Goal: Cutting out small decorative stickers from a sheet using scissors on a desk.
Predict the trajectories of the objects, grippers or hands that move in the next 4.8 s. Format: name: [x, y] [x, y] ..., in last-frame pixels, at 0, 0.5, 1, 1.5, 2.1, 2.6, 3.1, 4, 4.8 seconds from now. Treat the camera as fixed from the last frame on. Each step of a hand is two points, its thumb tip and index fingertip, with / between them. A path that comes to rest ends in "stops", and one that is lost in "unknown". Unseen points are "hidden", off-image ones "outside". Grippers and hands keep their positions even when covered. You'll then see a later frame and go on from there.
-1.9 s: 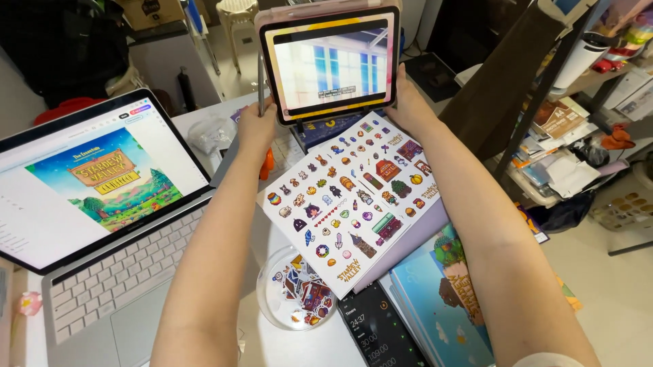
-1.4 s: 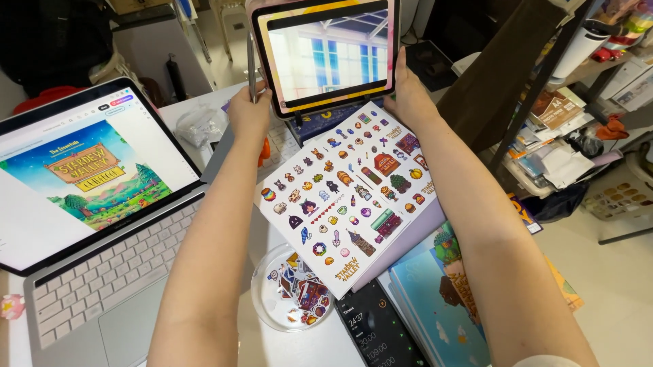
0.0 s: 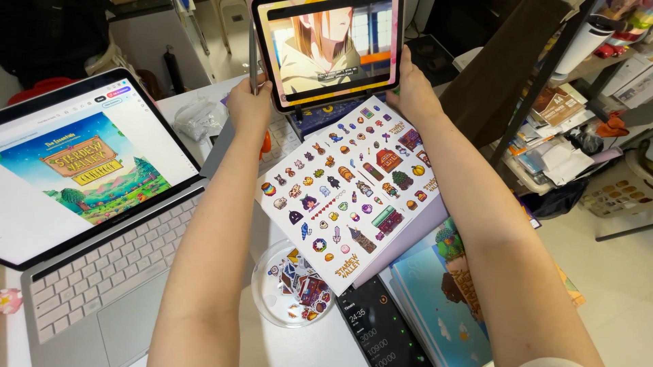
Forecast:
tablet in pink and yellow case: [329, 49] [332, 49] [332, 52] [333, 71] stops
orange-handled scissors: [257, 104] [258, 104] [259, 105] [234, 108] outside [233, 363] [269, 343] outside outside
left hand: [266, 83]/[267, 77] [268, 84]/[269, 82] [267, 86]/[271, 85] [242, 75]/[245, 72] outside outside outside outside outside
right hand: [385, 94]/[407, 44] [385, 97]/[403, 48] [386, 97]/[401, 56] [390, 79]/[392, 61] outside outside/[238, 356] outside/[260, 341] outside outside

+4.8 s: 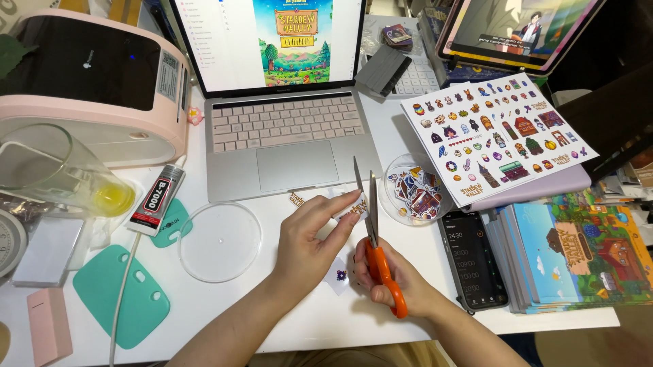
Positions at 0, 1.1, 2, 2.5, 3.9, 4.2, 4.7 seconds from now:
Stardew Valley logo sticker: [355, 210] [365, 223] [360, 224] [359, 224] [349, 218] [341, 218] [337, 219]
left hand: [354, 216]/[357, 193] [362, 232]/[369, 209] [358, 229]/[360, 218] [357, 231]/[361, 215] [338, 217]/[338, 206] [332, 216]/[336, 204] [327, 216]/[334, 202]
right hand: [375, 296]/[360, 264] [378, 297]/[362, 258] [378, 299]/[370, 266] [376, 300]/[369, 260] [370, 306]/[367, 267] [364, 309]/[363, 270] [363, 307]/[362, 269]

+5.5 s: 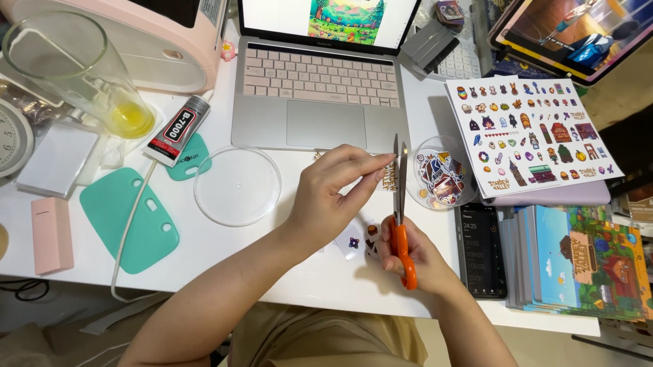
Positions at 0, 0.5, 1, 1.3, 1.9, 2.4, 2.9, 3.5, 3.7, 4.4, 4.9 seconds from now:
orange-handled scissors: [399, 219] [398, 220] [407, 217] [409, 217] [413, 216] [413, 218] [406, 221] stops
Stardew Valley logo sticker: [391, 176] [389, 178] [402, 199] [405, 198] [408, 196] [405, 190] [398, 184] [398, 185] [398, 184] [399, 180] [397, 178]
left hand: [379, 171]/[392, 157] [378, 171]/[391, 159] [393, 192]/[409, 181] [397, 193]/[409, 182] [401, 207]/[398, 165] [396, 190]/[402, 173] [389, 181]/[395, 172] [389, 180]/[394, 174] [390, 180]/[395, 170] [393, 193]/[390, 164] [391, 187]/[385, 167]
right hand: [373, 267]/[380, 241] [375, 265]/[381, 242] [398, 270]/[386, 233] [398, 272]/[387, 234] [402, 271]/[394, 235] [399, 271]/[394, 236] [386, 274]/[386, 239] [384, 272]/[387, 239] [382, 271]/[386, 240] stops

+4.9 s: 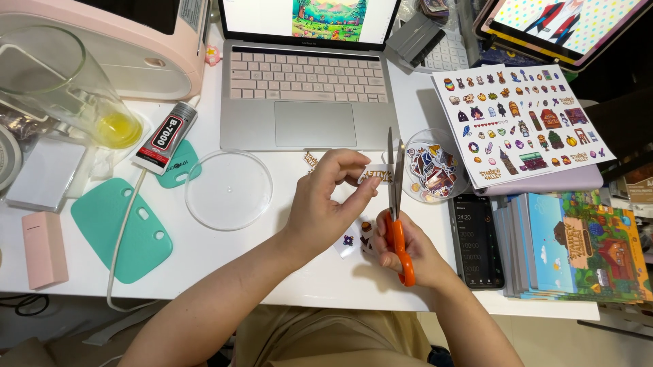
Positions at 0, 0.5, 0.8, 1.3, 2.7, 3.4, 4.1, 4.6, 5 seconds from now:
Stardew Valley logo sticker: [377, 175] [373, 173] [373, 172] [375, 171] [363, 166] [363, 167] [365, 166] [385, 196] [385, 195]
left hand: [371, 184]/[364, 165] [371, 180]/[368, 164] [370, 178]/[368, 161] [374, 182]/[369, 159] [361, 166]/[358, 152] [363, 168]/[357, 153] [363, 169]/[359, 154] [383, 193]/[382, 181] [384, 195]/[382, 182]

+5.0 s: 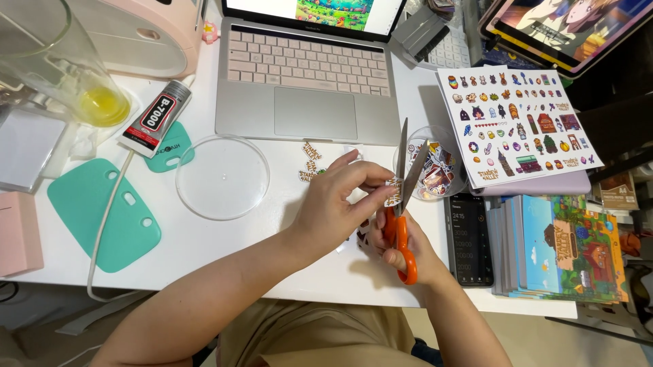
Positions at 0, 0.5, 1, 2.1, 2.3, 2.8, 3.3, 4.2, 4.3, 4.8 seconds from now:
orange-handled scissors: [399, 210] [402, 210] [399, 211] [394, 213] [394, 213] [393, 212] [393, 211] [414, 203] [416, 203] [408, 205]
Stardew Valley logo sticker: [393, 192] [397, 191] [395, 185] [389, 181] [389, 181] [389, 178] [388, 178] [337, 164] [319, 172] hidden
left hand: [391, 191]/[391, 178] [391, 195]/[394, 176] [386, 187]/[390, 174] [378, 181]/[389, 172] [379, 180]/[390, 171] [379, 178]/[388, 168] [380, 177]/[387, 168] [337, 161]/[344, 155] [318, 168]/[326, 166] [391, 186]/[387, 142]
right hand: [386, 263]/[380, 228] [387, 263]/[382, 228] [384, 261]/[383, 226] [373, 264]/[377, 230] [372, 263]/[377, 231] [370, 261]/[375, 230] [369, 257]/[375, 229] [389, 239]/[396, 218] [390, 237]/[397, 218] [384, 240]/[389, 224]

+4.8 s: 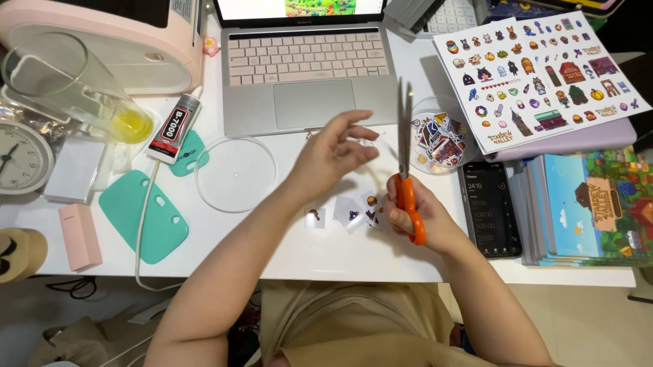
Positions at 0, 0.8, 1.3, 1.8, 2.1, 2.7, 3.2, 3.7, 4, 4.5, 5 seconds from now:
orange-handled scissors: [404, 175] [439, 166] [456, 164] [425, 172] [434, 172] [433, 174] [385, 193] [383, 195] [381, 196] [384, 198] [386, 198]
purple flower-shaped sticker: [352, 215] [352, 215] [353, 220] [374, 176] [387, 190] [390, 180] [356, 149] [369, 158] [369, 160] [370, 161] [377, 168]
left hand: [375, 156]/[369, 114] [365, 167]/[360, 153] [346, 234]/[353, 204] [363, 174]/[369, 145] [385, 194]/[386, 166] [392, 185]/[385, 189] [352, 149]/[337, 169] [363, 160]/[363, 158] [364, 161]/[366, 157] [364, 161]/[367, 166] [369, 167]/[369, 178]
right hand: [382, 212]/[388, 197] [404, 200]/[403, 176] [417, 188]/[418, 176] [392, 214]/[397, 178] [389, 199]/[405, 179] [393, 191]/[408, 173] [381, 246]/[366, 211] [375, 249]/[365, 212] [373, 250]/[365, 212] [373, 248]/[373, 217] [378, 252]/[361, 202]

